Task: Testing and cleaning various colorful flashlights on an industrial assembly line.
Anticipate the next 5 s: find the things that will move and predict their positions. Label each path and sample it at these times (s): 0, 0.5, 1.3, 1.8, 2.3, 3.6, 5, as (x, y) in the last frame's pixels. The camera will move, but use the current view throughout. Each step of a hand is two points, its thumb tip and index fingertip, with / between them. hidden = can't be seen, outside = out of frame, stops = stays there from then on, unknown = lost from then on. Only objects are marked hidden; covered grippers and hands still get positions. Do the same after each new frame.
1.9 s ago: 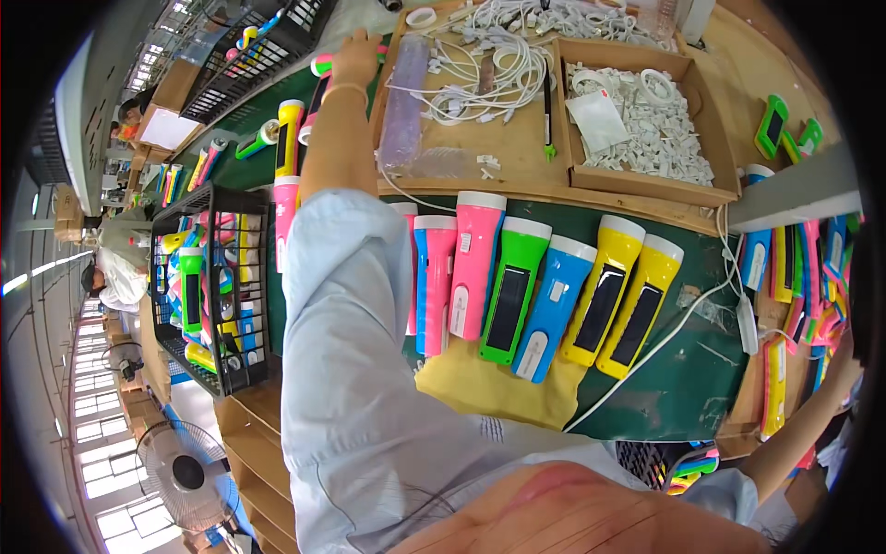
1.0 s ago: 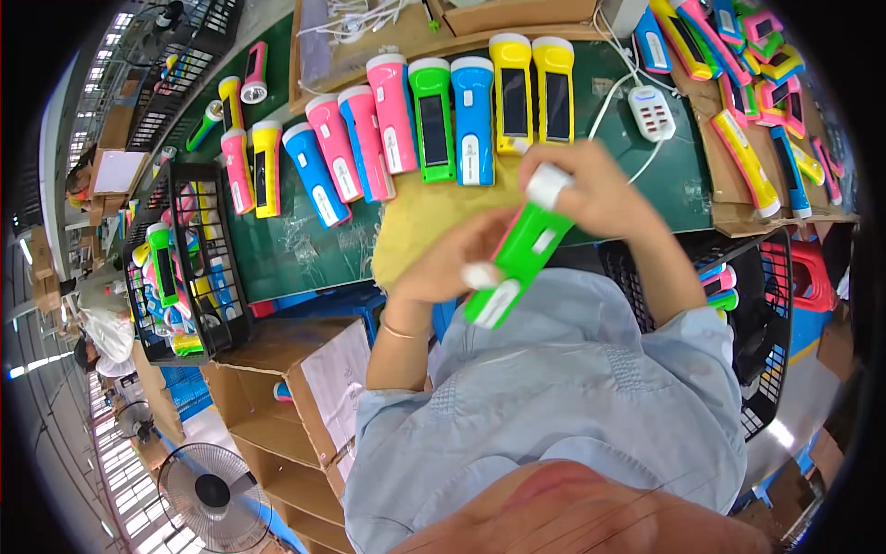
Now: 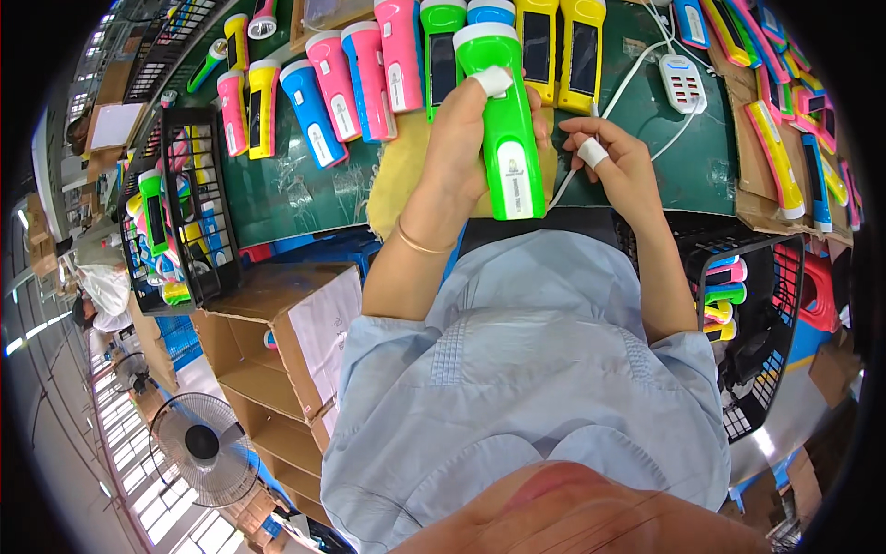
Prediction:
green and pink flashlight: (504, 125) (453, 106) (490, 103) (448, 124) (525, 195) (509, 137) (483, 97)
white charging cable: (671, 143) (687, 140) (655, 104) (640, 137) (663, 145) (665, 150) (659, 135)
left hand: (498, 74)/(520, 75) (463, 17)/outside (458, 40)/(488, 44) (353, 127)/(466, 64) (550, 234)/(524, 160) (542, 150)/(483, 96) (371, 84)/(446, 48)
right hand: (581, 139)/(565, 129) (590, 117)/(574, 100) (532, 130)/(525, 120) (535, 226)/(521, 185) (568, 172)/(558, 131) (545, 147)/(554, 139) (519, 148)/(534, 110)

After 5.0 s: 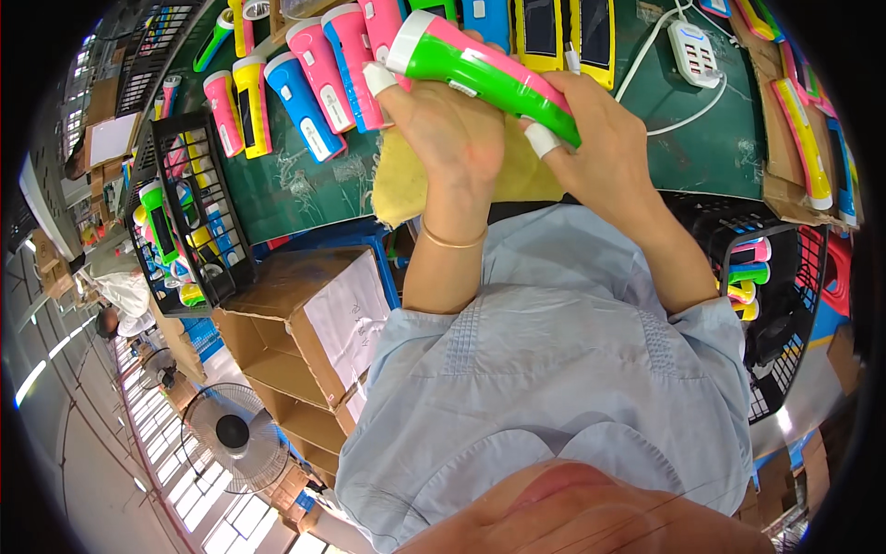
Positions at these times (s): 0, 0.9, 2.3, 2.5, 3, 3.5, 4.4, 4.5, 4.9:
pink and yellow flashlight: hidden hidden outside (582, 99) (527, 169) (500, 100) (501, 77) (504, 85) (456, 78)
white charging cable: (685, 122) (642, 106) hidden hidden (726, 111) (720, 126) (699, 101) (696, 109) (666, 129)
left hand: (359, 74)/(438, 25) (358, 46)/(466, 25) (292, 12)/outside (556, 161)/(561, 125) (554, 139)/(565, 129) (488, 50)/(516, 50) (448, 18)/(500, 4) (462, 23)/(512, 29) (369, 19)/outside
right hand: (529, 131)/(543, 89) (508, 121)/(505, 100) unknown

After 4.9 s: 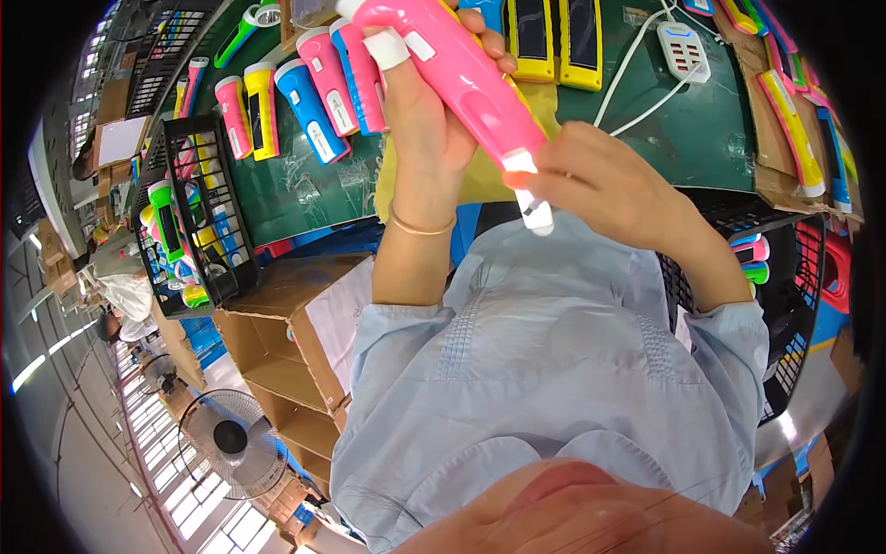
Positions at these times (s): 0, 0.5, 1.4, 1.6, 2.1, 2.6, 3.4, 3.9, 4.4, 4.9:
pink and yellow flashlight: (450, 76) (520, 161) (523, 132) (515, 128) (517, 120) (511, 121) (488, 105) (669, 13) (695, 48) (717, 86)
green and pink flashlight: hidden hidden hidden hidden hidden hidden hidden hidden (273, 3) (422, 57)
white charging cable: (648, 112) (665, 119) (688, 115) (694, 122) (687, 124) (641, 122) stops
left hand: (370, 21)/(449, 4) (547, 201)/(533, 133) (555, 156)/(511, 87) (552, 150)/(505, 88) (558, 136)/(492, 74) (508, 95)/(498, 70) (399, 39)/(473, 27) (344, 29)/outside (268, 14)/(246, 36) outside
right hand: (556, 201)/(524, 176) (533, 184)/(543, 124) (574, 135)/(573, 142) (565, 132)/(562, 129) (558, 124)/(559, 119) (553, 147)/(556, 85) (524, 154)/(523, 128) (690, 57)/(710, 33) unknown

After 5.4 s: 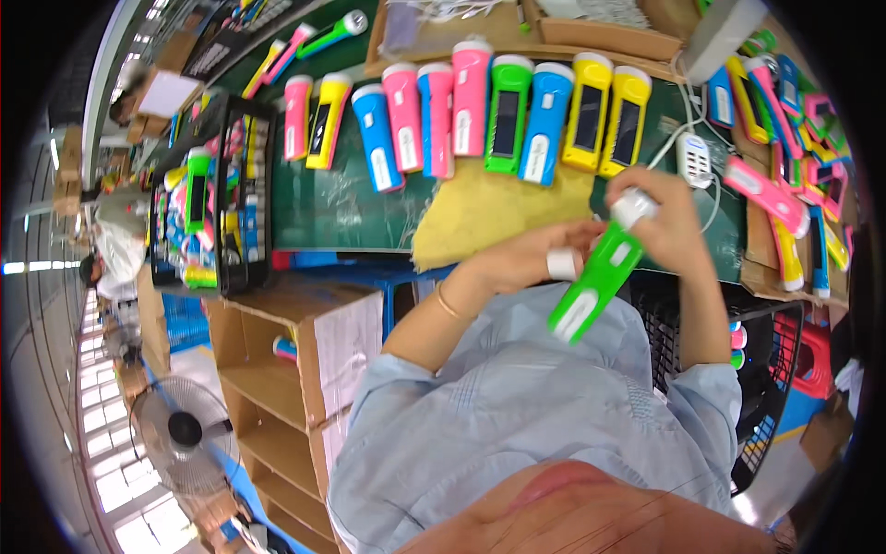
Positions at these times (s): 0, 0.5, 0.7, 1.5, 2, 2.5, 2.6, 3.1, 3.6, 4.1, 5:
green and pink flashlight: (602, 270) (554, 207) (562, 195) (509, 144) (559, 172) (540, 140) (524, 149) (519, 168) (545, 198) (559, 201) (560, 175)
white charging cable: (713, 215) (695, 238) (690, 241) (693, 244) (691, 219) (666, 203) (655, 207) (665, 210) (688, 224) (701, 223) (688, 239)
left hand: (586, 262)/(615, 236) (556, 156)/(593, 167) (564, 152)/(580, 153) (493, 88)/(506, 82) (556, 120)/(560, 108) (500, 83)/(560, 91) (471, 83)/(533, 84) (456, 147)/(543, 121) (561, 180)/(567, 154) (589, 216)/(567, 165) (544, 143)/(574, 132)
right hand: (627, 212)/(621, 196) (605, 210)/(613, 197) (597, 221)/(604, 204) (622, 229)/(616, 211) (592, 185)/(590, 173) (564, 261)/(565, 233) (562, 282)/(558, 266) (557, 227)/(564, 197) (606, 219)/(602, 226) (605, 203)/(595, 199) (600, 219)/(618, 173)

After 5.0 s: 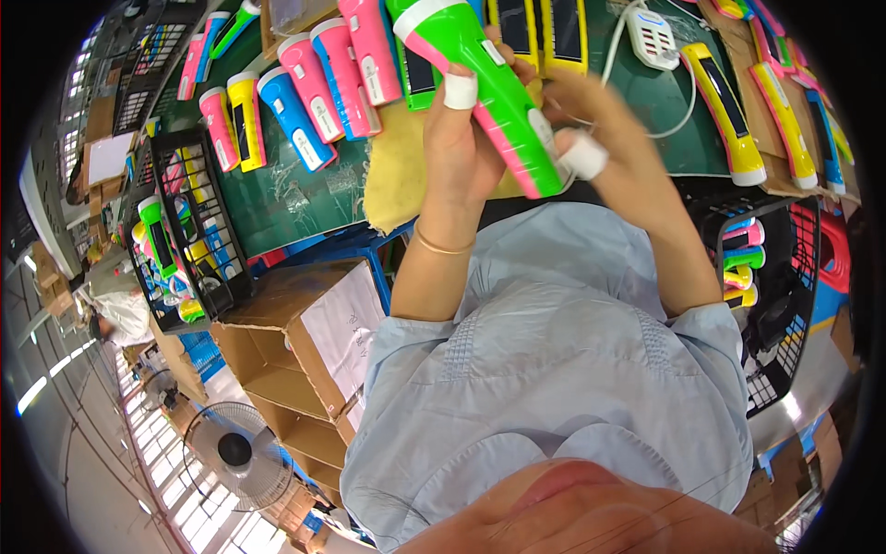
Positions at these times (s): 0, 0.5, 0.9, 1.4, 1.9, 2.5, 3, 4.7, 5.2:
pink and yellow flashlight: (721, 114) (718, 104) (736, 75) (739, 29) hidden hidden hidden hidden hidden
green and pink flashlight: (487, 94) (545, 103) (601, 106) (625, 110) (588, 84) hidden (802, 99) stops
blue and green flashlight: (210, 44) (210, 44) (210, 44) (210, 44) (210, 44) (210, 44) (223, 19) (504, 135) (416, 107)
white charging cable: (676, 129) (676, 129) (676, 129) (676, 129) (676, 129) (775, 156) (762, 125) hidden (672, 124)
white USB charging hub: (652, 39) (652, 39) (652, 39) (652, 39) (652, 39) (689, 66) (701, 78) hidden (650, 42)
left hand: (452, 65)/(492, 40) (534, 66)/(543, 54) (602, 71)/(611, 67) (634, 84)/(635, 76) (583, 51)/(581, 40) outside (236, 47)/(227, 30) (496, 96)/(517, 94) (404, 38)/(368, 21)
right hand: (552, 133)/(562, 72) (716, 131)/(742, 111) (736, 110)/(753, 92) unknown

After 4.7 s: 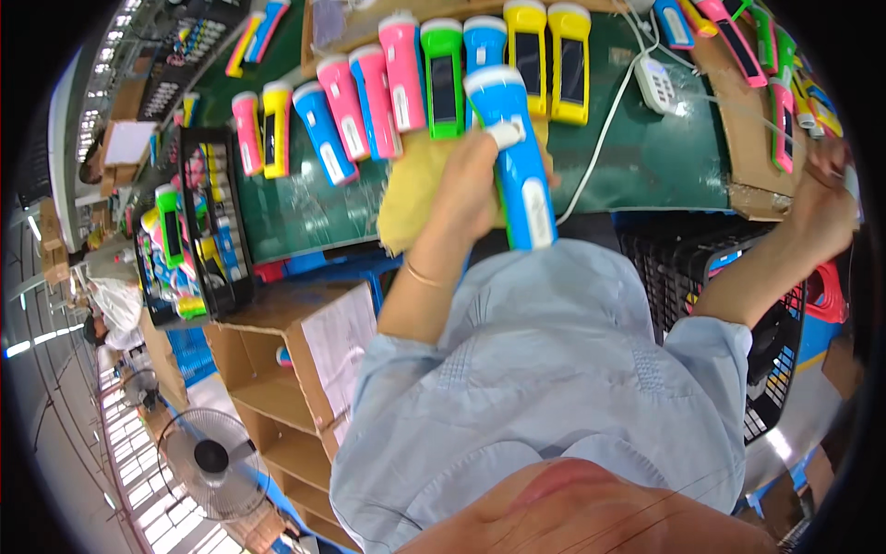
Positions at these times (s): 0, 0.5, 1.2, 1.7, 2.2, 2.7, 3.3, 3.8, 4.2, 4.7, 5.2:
blue and green flashlight: (515, 157) (441, 128) (460, 127) (453, 112) (451, 123) (469, 126) (499, 130) (517, 123) (498, 117) (491, 106) (512, 59)
white charging cable: hidden (654, 152) (584, 82) (599, 124) (601, 127) (604, 112) (600, 83) (614, 95) (606, 104) (614, 106) (614, 106)
left hand: (508, 127)/(526, 128) (437, 68)/(407, 49) (416, 68)/(460, 68) (384, 88)/(467, 69) (366, 143)/(451, 80) (497, 114)/(492, 95) (537, 150)/(501, 99) (553, 144)/(495, 87) (420, 78)/(490, 73) (402, 66)/(454, 52) (473, 38)/(499, 27)

